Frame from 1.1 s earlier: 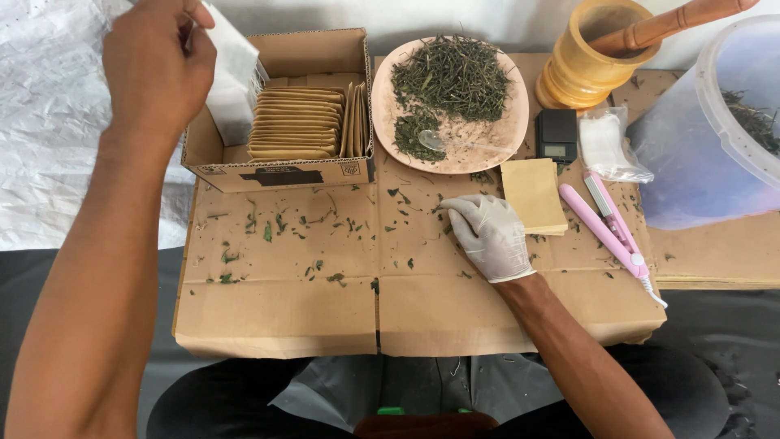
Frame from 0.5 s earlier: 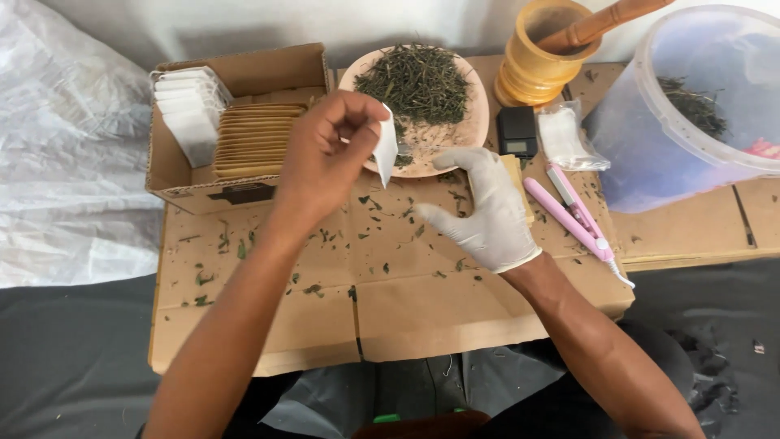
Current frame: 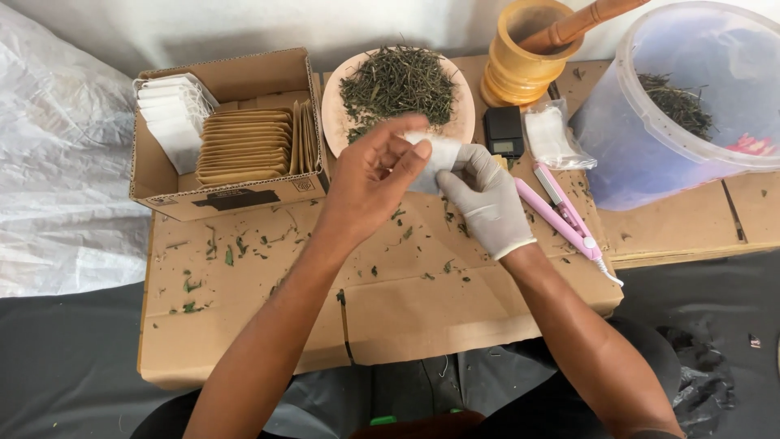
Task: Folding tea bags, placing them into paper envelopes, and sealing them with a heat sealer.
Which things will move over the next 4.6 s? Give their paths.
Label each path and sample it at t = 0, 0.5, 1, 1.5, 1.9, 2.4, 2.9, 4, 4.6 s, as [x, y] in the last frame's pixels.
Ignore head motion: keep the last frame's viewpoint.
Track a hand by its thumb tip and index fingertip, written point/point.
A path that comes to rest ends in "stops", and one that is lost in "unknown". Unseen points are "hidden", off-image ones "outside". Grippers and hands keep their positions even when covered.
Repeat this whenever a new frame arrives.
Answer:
white tea bag: [434, 161] [416, 179] [422, 190] [423, 188] [400, 185] [396, 191] [404, 197] [409, 207] [408, 210]
pink heat sealer: [562, 215] [562, 215] [562, 215] [562, 215] [560, 208] [570, 215] [493, 207] [432, 198] [429, 198]
left hand: [424, 150]/[424, 120] [413, 188]/[410, 183] [422, 196]/[418, 188] [410, 195]/[409, 188] [389, 188]/[390, 181] [382, 197]/[388, 184] [389, 199]/[393, 188] [396, 206]/[399, 194] [396, 205]/[399, 193]
right hand: [437, 175]/[439, 166] [424, 192]/[425, 175] [426, 191]/[432, 183] [445, 185]/[450, 167] [546, 222]/[576, 192] [557, 225]/[582, 203] [482, 228]/[493, 186] [418, 216]/[424, 182] [415, 214]/[421, 185]

